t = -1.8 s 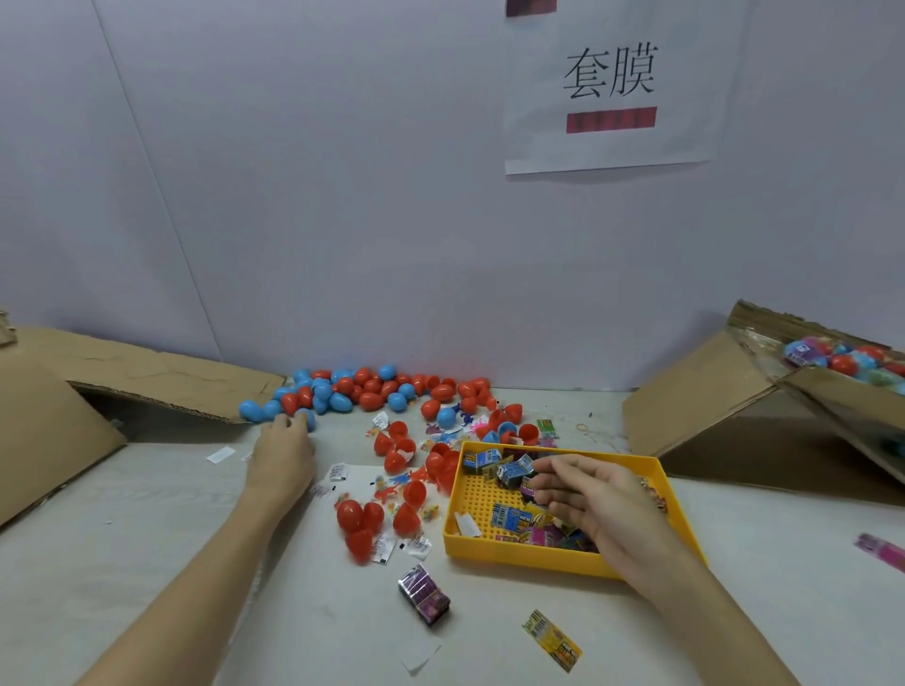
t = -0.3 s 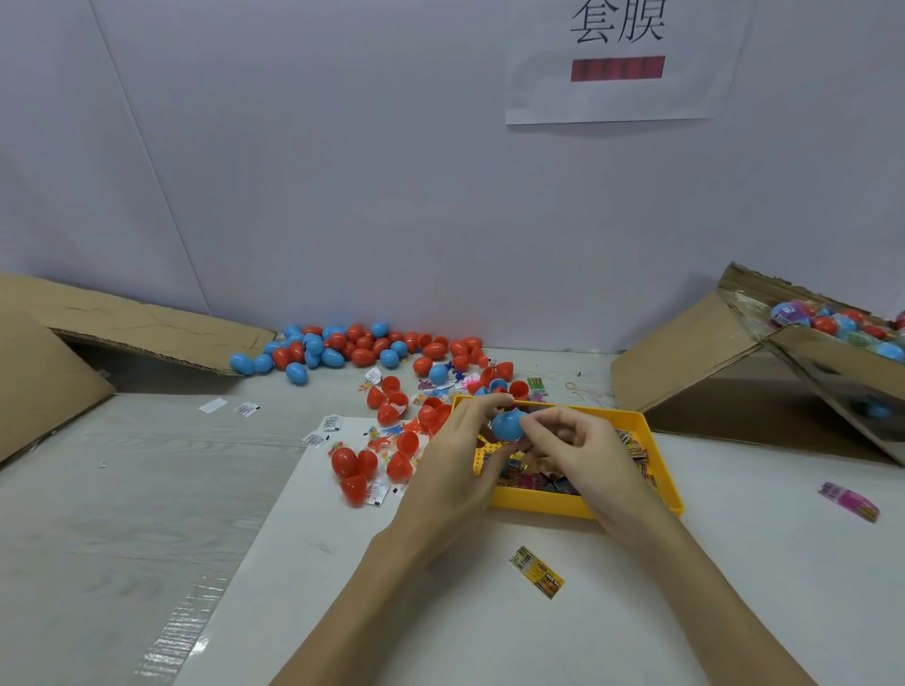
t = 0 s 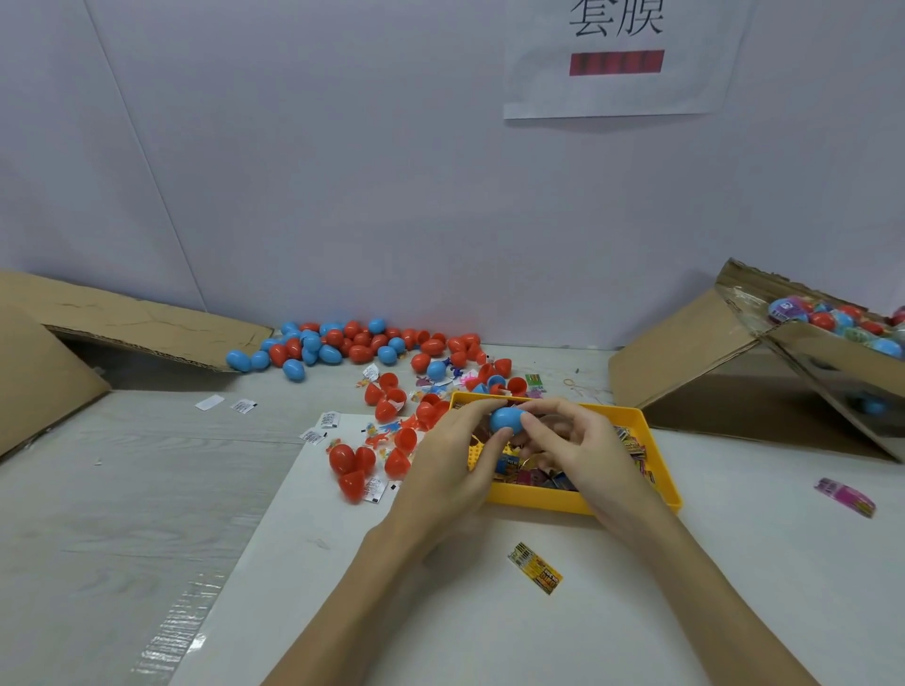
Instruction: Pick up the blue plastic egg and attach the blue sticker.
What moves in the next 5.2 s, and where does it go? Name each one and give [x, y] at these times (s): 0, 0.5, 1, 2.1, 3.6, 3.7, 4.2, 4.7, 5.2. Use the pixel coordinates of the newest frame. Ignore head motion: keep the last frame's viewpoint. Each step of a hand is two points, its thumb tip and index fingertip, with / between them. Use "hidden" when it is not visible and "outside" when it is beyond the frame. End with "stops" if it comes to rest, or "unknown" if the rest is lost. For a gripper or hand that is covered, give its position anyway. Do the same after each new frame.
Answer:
blue plastic egg: [508, 420] [501, 421] [470, 409] [497, 413] [498, 411] [501, 411] [504, 406] [507, 419] [510, 428]
blue sticker sleeve: [501, 461] [501, 461] [495, 461] [516, 407] [518, 410] [521, 407] [512, 419] [510, 422] [512, 430]
left hand: [512, 432]/[510, 395] [504, 425]/[506, 399] [476, 418]/[471, 390] [500, 421]/[491, 396] [503, 424]/[500, 384] [512, 424]/[504, 378] [503, 412]/[498, 361] [492, 409]/[504, 384] [496, 413]/[508, 395]
right hand: [523, 417]/[515, 408] [515, 424]/[510, 407] [498, 454]/[500, 452] [517, 420]/[518, 397] [511, 416]/[515, 405] [514, 412]/[513, 405] [514, 406]/[492, 410] [513, 408]/[488, 420] [513, 409]/[488, 422]

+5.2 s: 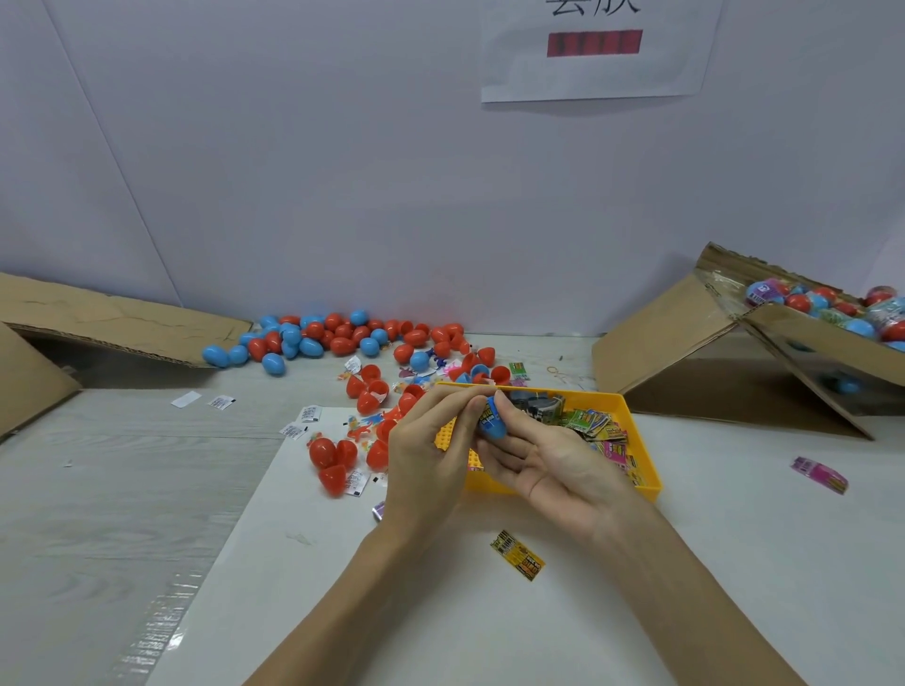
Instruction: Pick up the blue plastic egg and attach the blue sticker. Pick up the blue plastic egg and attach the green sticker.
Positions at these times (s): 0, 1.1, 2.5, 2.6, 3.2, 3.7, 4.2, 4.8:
blue plastic egg: [491, 417] [567, 349] hidden hidden hidden hidden hidden hidden
blue sticker sleeve: [491, 419] [567, 348] hidden hidden hidden hidden hidden hidden
blue plastic egg: [273, 364] [273, 364] [270, 357] [272, 357] [482, 401] [483, 405] [489, 412] [472, 392]
left hand: [476, 402]/[488, 384] [493, 432]/[482, 395] [292, 370]/[282, 361] [288, 371]/[283, 371] [495, 420]/[491, 390] [485, 420]/[492, 376] [497, 424]/[484, 392] [468, 400]/[479, 372]
right hand: [493, 397]/[469, 411] [585, 333]/[557, 350] [522, 386]/[500, 395] [521, 388]/[499, 396] [500, 395]/[488, 389] [489, 413]/[481, 405] [491, 397]/[487, 401] [526, 373]/[508, 386]

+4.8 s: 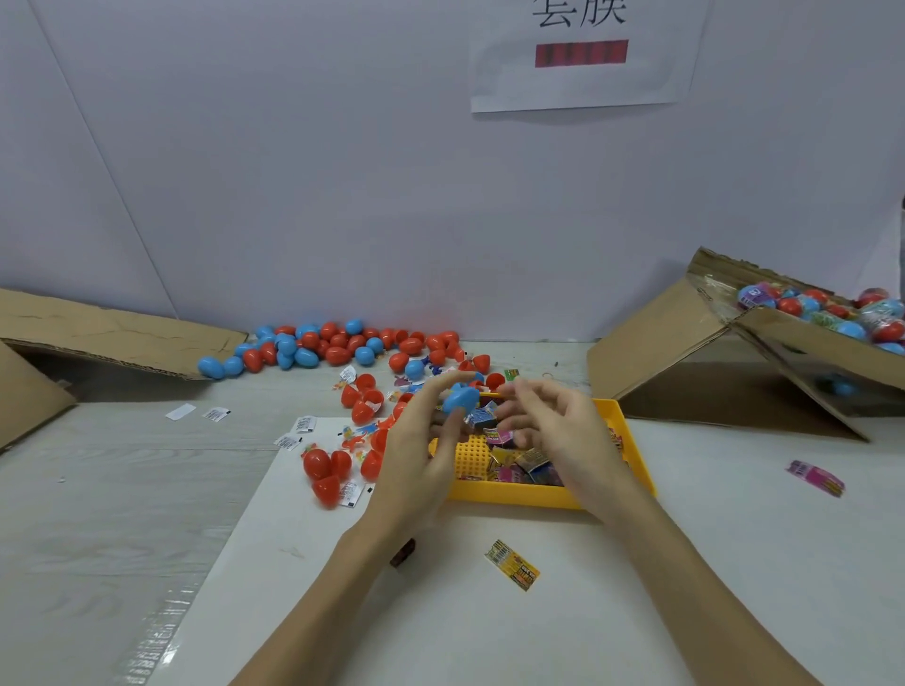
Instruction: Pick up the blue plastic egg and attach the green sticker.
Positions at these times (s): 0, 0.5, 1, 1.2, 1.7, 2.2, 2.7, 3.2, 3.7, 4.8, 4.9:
blue plastic egg: [461, 402] [458, 409] [465, 415] [467, 419] [454, 421] [448, 424] [450, 424] [481, 423] [479, 416] [475, 403] [479, 404]
green sticker sleeve: hidden [574, 430] [574, 408] [561, 398] [527, 411] [495, 433] [487, 436] [508, 419] [501, 408] [495, 400] [499, 399]
left hand: [460, 409]/[472, 381] [468, 413]/[475, 390] [477, 421]/[486, 395] [480, 423]/[489, 400] [506, 433]/[497, 424] [481, 434]/[483, 429] [486, 441]/[485, 432] [493, 430]/[484, 406] [487, 426]/[482, 390] [481, 417]/[475, 376] [487, 425]/[479, 373]
right hand: [518, 381]/[501, 394] [567, 429]/[583, 406] [568, 410]/[577, 433] [567, 397]/[577, 435] [524, 407]/[517, 427] [499, 430]/[529, 348] [491, 441]/[482, 425] [513, 394]/[511, 418] [500, 410]/[499, 398] [495, 411]/[495, 381] [496, 409]/[496, 384]

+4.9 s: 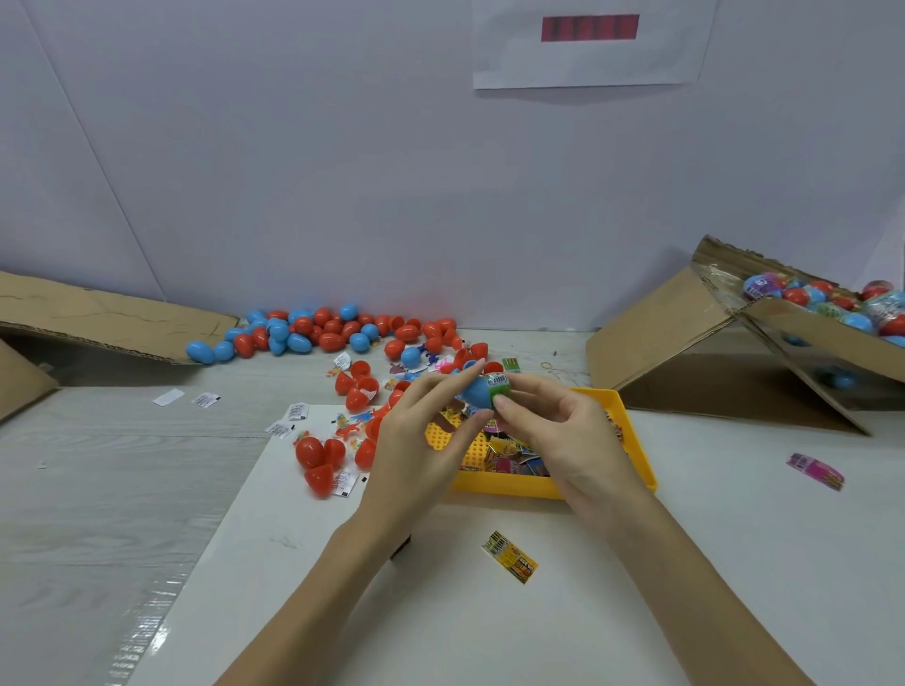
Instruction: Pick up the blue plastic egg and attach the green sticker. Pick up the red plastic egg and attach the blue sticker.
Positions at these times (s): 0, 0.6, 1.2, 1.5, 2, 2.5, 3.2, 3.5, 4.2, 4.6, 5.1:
blue plastic egg: [481, 392] [475, 387] [476, 391] [472, 400] [480, 413] [463, 412] [489, 412] [487, 408] [659, 283] hidden hidden
green sticker sleeve: [499, 388] [492, 390] [487, 407] [477, 413] [480, 412] [476, 408] [490, 412] [487, 408] [656, 289] hidden hidden
left hand: [487, 414]/[479, 360] [474, 407]/[471, 355] [469, 402]/[470, 362] [455, 399]/[461, 372] [458, 403]/[470, 381] [472, 425]/[476, 385] [475, 432]/[480, 390] [471, 424]/[478, 390] [466, 423]/[450, 395] [466, 424]/[448, 398] [442, 350]/[414, 351]
right hand: [496, 397]/[496, 372] [491, 397]/[481, 376] [486, 392]/[469, 384] [473, 396]/[456, 395] [473, 393]/[455, 393] [466, 404]/[466, 388] [465, 417]/[486, 412] [463, 411]/[489, 411] [666, 281]/[636, 282] [578, 354]/[554, 353] [530, 381]/[506, 381]

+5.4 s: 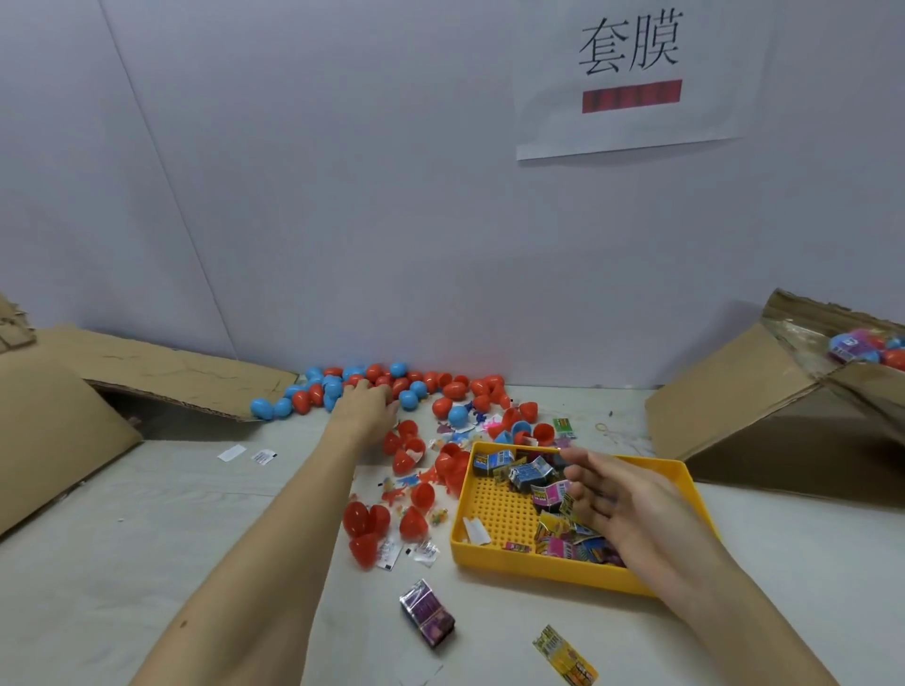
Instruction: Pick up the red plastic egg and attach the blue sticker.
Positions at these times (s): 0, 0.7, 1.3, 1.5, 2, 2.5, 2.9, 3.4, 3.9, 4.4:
red plastic egg: [410, 422] [515, 481] [519, 483] [520, 478] [525, 484] [522, 485] [515, 482] [534, 501] [539, 488] [535, 478]
blue sticker sleeve: hidden hidden hidden hidden [603, 525] [597, 526] [593, 486] [593, 484] [568, 479] [558, 464]
left hand: [394, 395]/[385, 398] [527, 493]/[515, 484] [535, 491]/[530, 453] [527, 484]/[532, 448] [524, 486]/[536, 459] [537, 499]/[534, 450] [534, 487]/[520, 433] [552, 503]/[550, 476] [549, 494]/[540, 452] [540, 482]/[530, 452]
right hand: [587, 456]/[561, 456] [553, 469]/[538, 454] [541, 479]/[534, 474] [585, 449]/[564, 443] [630, 488]/[617, 457] [592, 521]/[595, 504] [595, 476]/[606, 495] [606, 474]/[588, 462] [575, 466]/[567, 473] [564, 476]/[563, 454]

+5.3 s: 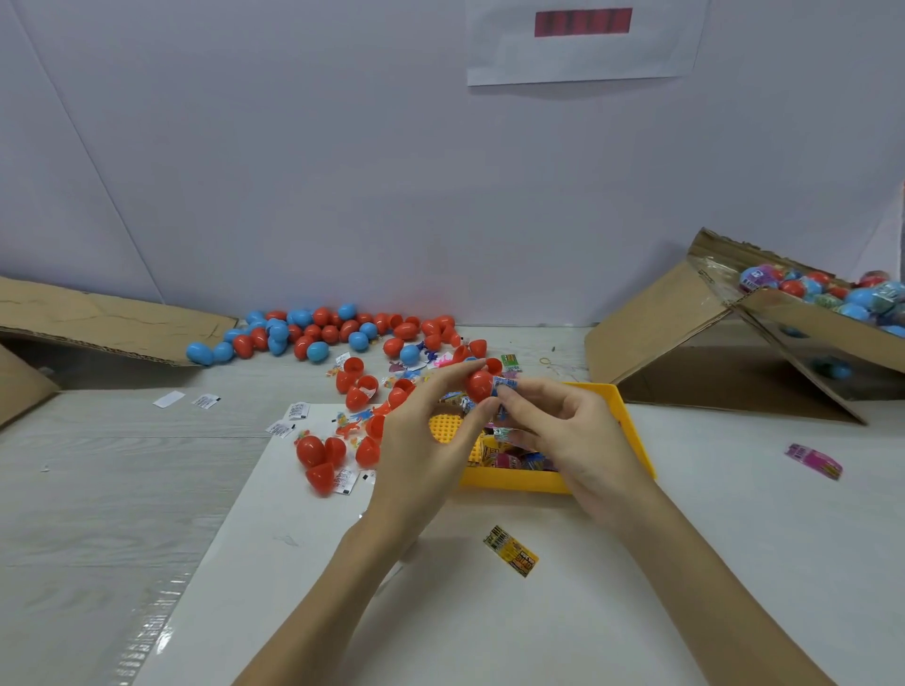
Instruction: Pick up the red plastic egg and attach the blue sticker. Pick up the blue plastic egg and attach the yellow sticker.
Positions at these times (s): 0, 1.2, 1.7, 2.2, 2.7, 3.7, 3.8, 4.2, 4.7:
red plastic egg: [482, 386] [481, 405] [493, 401] [490, 414] [492, 415] [522, 388] [589, 318] hidden hidden
blue sticker sleeve: [503, 389] [483, 408] [496, 401] [495, 410] [496, 411] [515, 385] [583, 315] hidden hidden
left hand: [491, 399]/[481, 359] [466, 400]/[473, 371] [486, 417]/[493, 371] [487, 440]/[497, 399] [488, 441]/[494, 399] [504, 427]/[487, 397] [495, 424]/[485, 406] [485, 428]/[475, 418] [490, 406]/[494, 393]
right hand: [504, 388]/[494, 380] [481, 397]/[462, 410] [503, 385]/[481, 395] [469, 416]/[487, 400] [470, 419]/[490, 405] [517, 393]/[520, 378] [596, 318]/[578, 314] [559, 353]/[539, 353] [526, 381]/[502, 376]

